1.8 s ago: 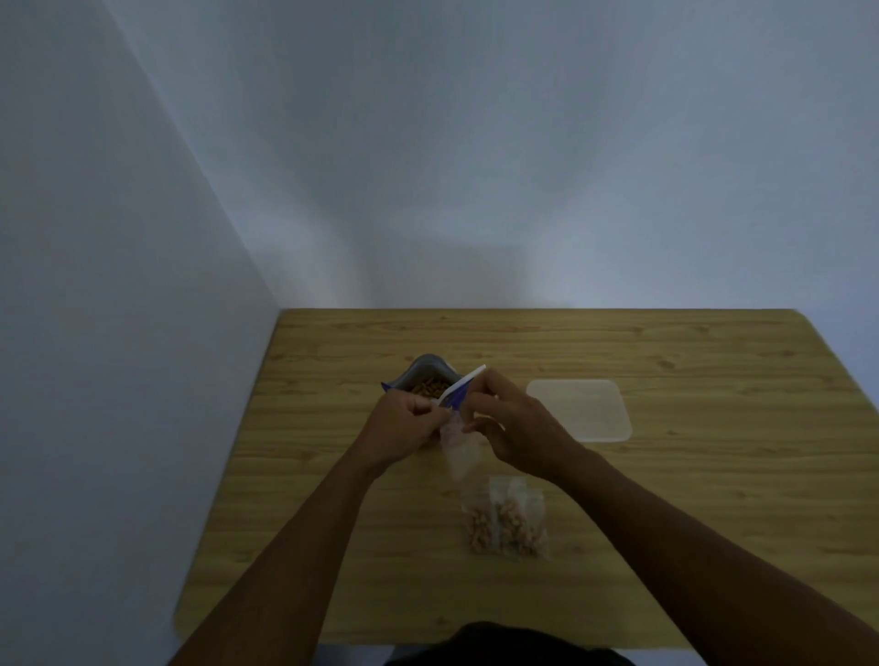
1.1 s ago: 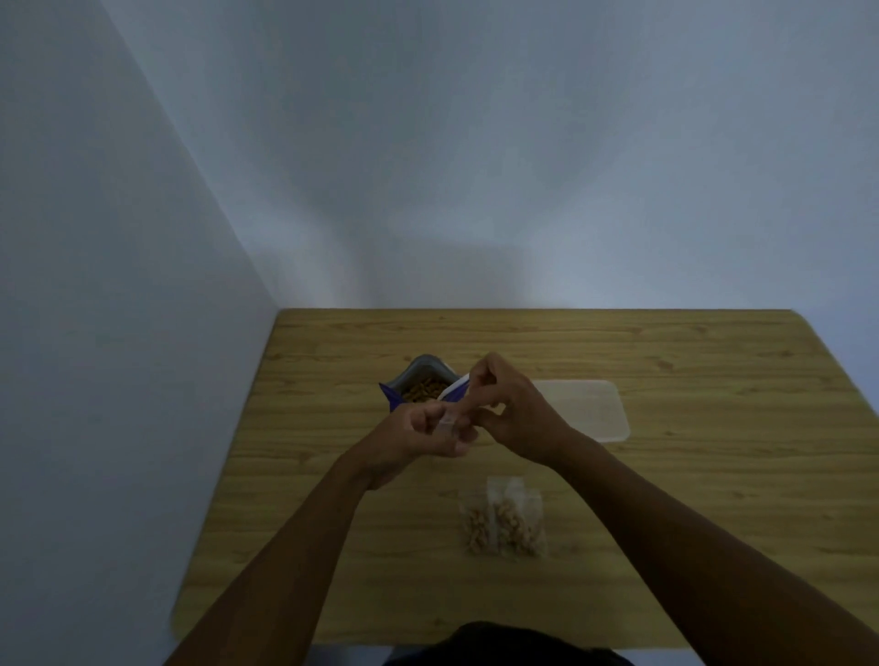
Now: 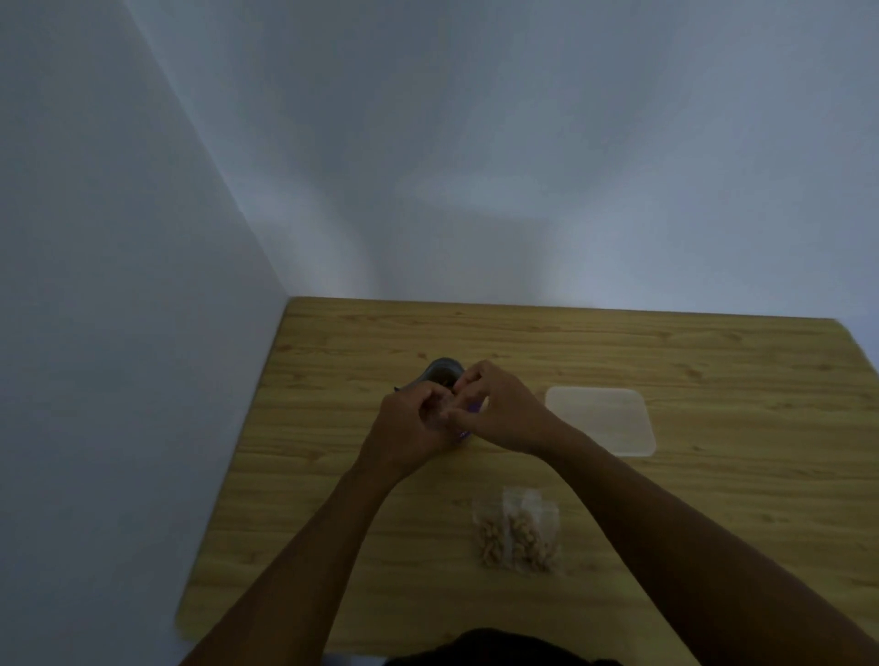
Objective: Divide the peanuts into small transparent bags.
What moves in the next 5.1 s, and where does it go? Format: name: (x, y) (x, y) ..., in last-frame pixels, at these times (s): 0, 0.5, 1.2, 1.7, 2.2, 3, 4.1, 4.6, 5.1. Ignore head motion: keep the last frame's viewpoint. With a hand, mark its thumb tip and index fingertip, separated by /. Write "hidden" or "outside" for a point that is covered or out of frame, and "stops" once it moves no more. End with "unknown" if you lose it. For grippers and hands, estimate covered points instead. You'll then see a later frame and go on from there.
white plastic spoon: hidden hidden (455, 388) (466, 384) (467, 386) (462, 392) (486, 372) (480, 361) (456, 348)
small transparent bag: (438, 412) (438, 405) (414, 407) (407, 407) (409, 408) (402, 410) (407, 401) (428, 389) (430, 387)
left hand: (463, 421)/(453, 405) (462, 415)/(444, 392) (440, 412)/(421, 396) (442, 400)/(420, 404) (428, 407)/(417, 399) (425, 427)/(412, 391) (433, 409)/(415, 365) (453, 410)/(436, 354) (454, 395)/(443, 350)
right hand: (442, 412)/(449, 415) (446, 381)/(448, 397) (463, 374)/(462, 370) (464, 376)/(458, 367) (483, 373)/(479, 370) (480, 377)/(473, 375) (524, 360)/(521, 360) (516, 338)/(511, 338) (473, 323)/(465, 322)

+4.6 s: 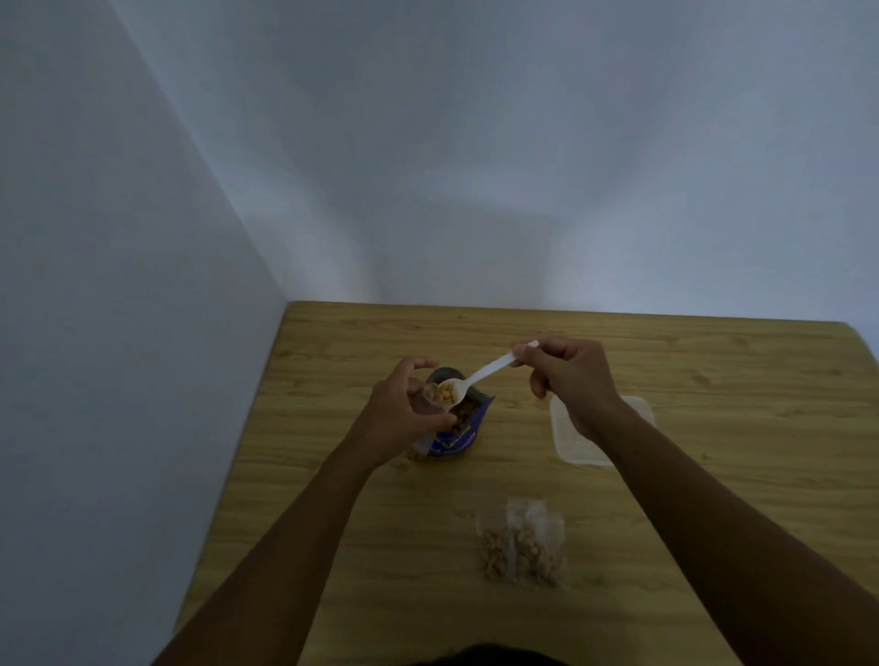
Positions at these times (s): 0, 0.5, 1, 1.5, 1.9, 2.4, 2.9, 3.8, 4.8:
white plastic spoon: (483, 372) (459, 361) (461, 349) (461, 406) (460, 408) (460, 404) (485, 378) (444, 361) (471, 410)
small transparent bag: (430, 401) (432, 398) (417, 389) (394, 410) (394, 415) (395, 413) (400, 408) (429, 394) (419, 412)
left hand: (456, 422)/(438, 364) (457, 407)/(446, 360) (442, 395)/(428, 356) (417, 411)/(405, 376) (416, 418)/(407, 384) (416, 420)/(407, 384) (421, 409)/(411, 375) (452, 390)/(428, 345) (447, 423)/(406, 365)
right hand: (521, 349)/(516, 349) (477, 336)/(469, 333) (494, 322)/(486, 315) (476, 387)/(470, 387) (479, 382)/(469, 390) (490, 380)/(483, 384) (526, 360)/(523, 365) (455, 338)/(447, 337) (460, 389)/(467, 375)

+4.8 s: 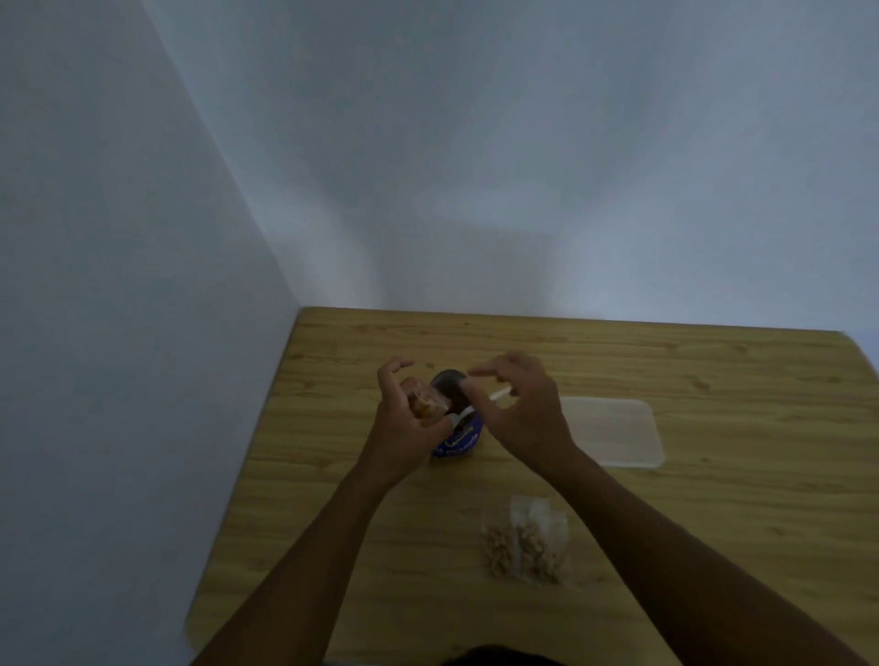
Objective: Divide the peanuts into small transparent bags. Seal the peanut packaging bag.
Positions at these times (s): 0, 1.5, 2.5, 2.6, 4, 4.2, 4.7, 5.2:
white plastic spoon: (477, 405) (477, 405) (477, 405) (470, 409) (509, 435) stops
small transparent bag: (429, 404) (535, 512) (533, 540) stops
left hand: (454, 417)/(416, 362) (524, 475)/(527, 476) (413, 450)/(411, 439) (398, 419)/(395, 405) (407, 422)/(417, 394) (411, 420)/(417, 390) (410, 408)/(413, 405) (424, 418)/(425, 400)
right hand: (467, 384)/(473, 371) (552, 491)/(552, 492) (502, 402)/(512, 392) (495, 388)/(498, 386) (533, 455)/(526, 445) (517, 419)/(513, 405) (491, 416)/(486, 413) (485, 418)/(481, 409)

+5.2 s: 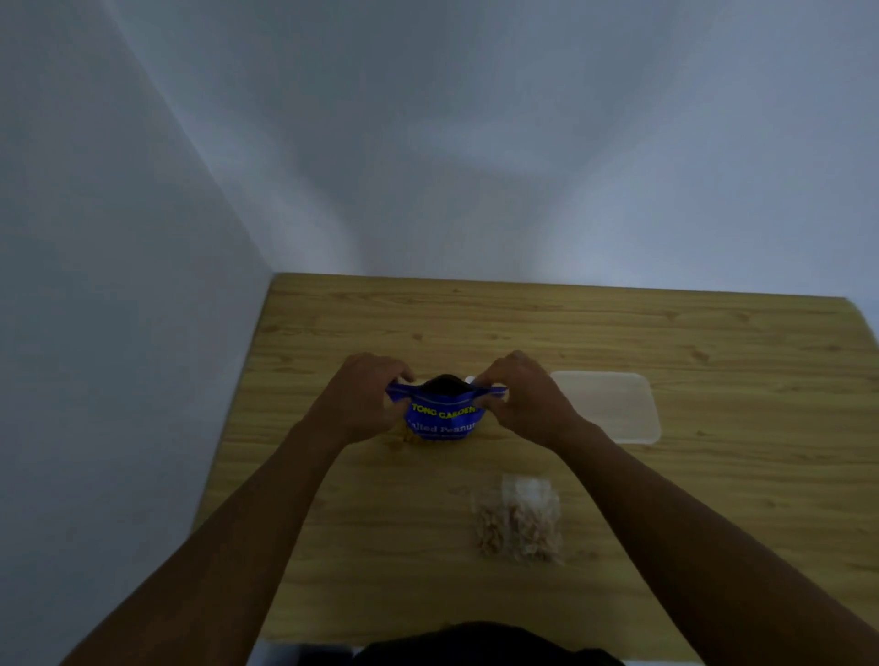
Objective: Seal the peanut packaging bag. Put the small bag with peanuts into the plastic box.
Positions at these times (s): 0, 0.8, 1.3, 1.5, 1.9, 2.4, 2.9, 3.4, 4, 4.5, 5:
small transparent bag: (527, 518) (527, 518) (527, 518) (527, 518) (527, 518) (527, 518) (544, 516) (553, 508) (571, 468) (599, 512) (598, 535)
small transparent bag: hidden hidden hidden hidden hidden hidden hidden (562, 545) (562, 545) (562, 545) (530, 515)
left hand: (411, 400)/(412, 380) (438, 393)/(433, 396) (414, 396)/(421, 396) (424, 391)/(426, 397) (423, 396)/(427, 401) (503, 474)/(504, 472) (528, 487)/(526, 489) (537, 472)/(541, 472) (548, 447)/(552, 452) (558, 472)/(563, 483) (499, 485)/(497, 478)
right hand: (478, 399)/(473, 389) (475, 410)/(463, 402) (464, 405)/(452, 395) (453, 396)/(446, 390) (471, 402)/(464, 396) (551, 485)/(564, 484) (545, 508)/(559, 490) (550, 477)/(548, 472) (571, 448)/(568, 448) (595, 494)/(601, 497) (598, 511)/(596, 479)

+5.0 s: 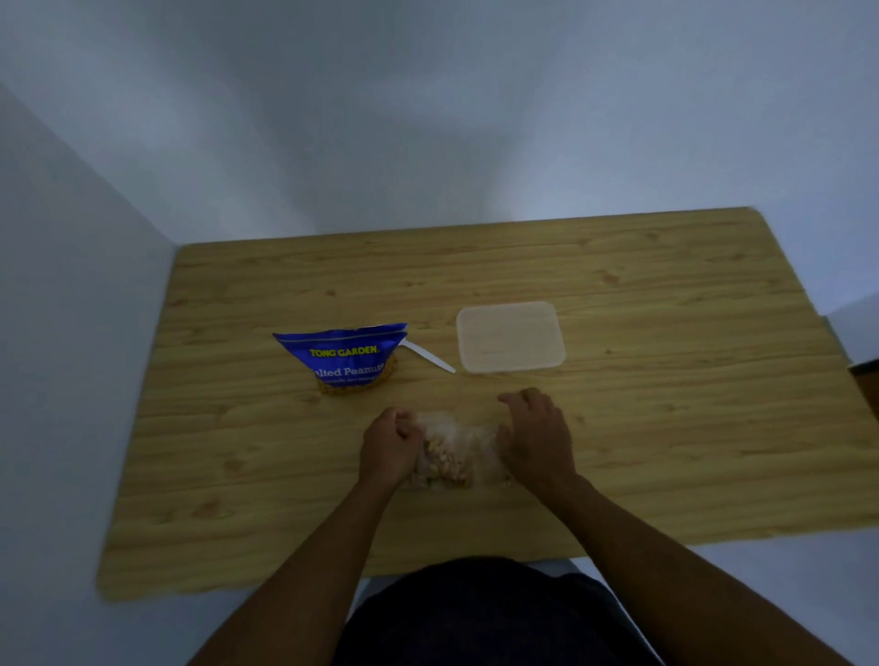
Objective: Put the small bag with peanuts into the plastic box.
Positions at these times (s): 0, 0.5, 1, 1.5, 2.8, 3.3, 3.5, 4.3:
small transparent bag: (489, 453) (508, 469) stops
small transparent bag: (439, 446) (437, 446) (437, 428) (441, 412) (474, 408) (504, 452) (499, 464) (499, 464)
small transparent bag: hidden hidden (457, 460) (457, 460) (457, 460) (457, 460) (457, 455) (455, 405)
left hand: (411, 423)/(412, 418) (426, 419)/(422, 425) (423, 401)/(425, 406) (423, 389)/(424, 403) (469, 387)/(470, 392) (444, 429)/(438, 422) (444, 427)/(440, 427) (436, 388)/(434, 399)
right hand: (505, 435)/(503, 406) (443, 423)/(442, 418) (438, 404)/(441, 403) (444, 389)/(455, 395) (482, 396)/(485, 405) (508, 430)/(517, 416) (505, 425)/(506, 407) (454, 394)/(451, 393)

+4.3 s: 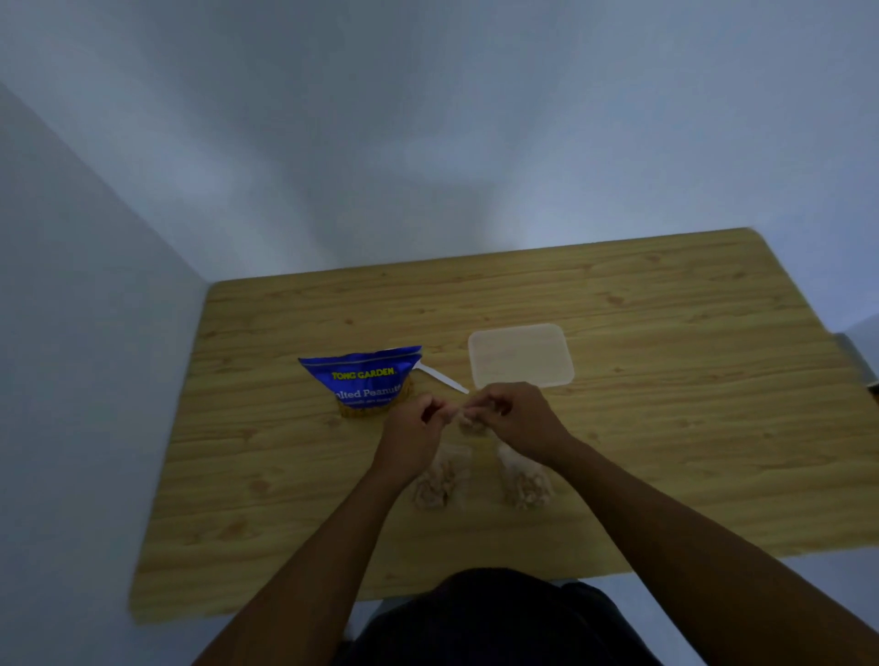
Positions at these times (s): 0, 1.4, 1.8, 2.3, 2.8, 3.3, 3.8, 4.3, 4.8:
small transparent bag: (470, 422) (499, 475) stops
small transparent bag: (448, 475) (455, 470) (452, 472) (439, 453) (460, 394) (465, 397) (467, 411) (522, 422) (567, 477)
left hand: (451, 406)/(449, 417) (442, 452)/(445, 438) (445, 447)/(444, 446) (435, 440)/(439, 437) (448, 375)/(452, 384) (454, 381)/(454, 391) (458, 389)/(460, 400) (448, 408)/(451, 409) (410, 471)/(403, 463)
right hand: (468, 412)/(465, 411) (502, 463)/(503, 442) (465, 455)/(468, 444) (464, 445)/(464, 445) (466, 379)/(466, 377) (464, 387)/(467, 382) (472, 392)/(476, 395) (524, 398)/(524, 409) (565, 447)/(559, 451)

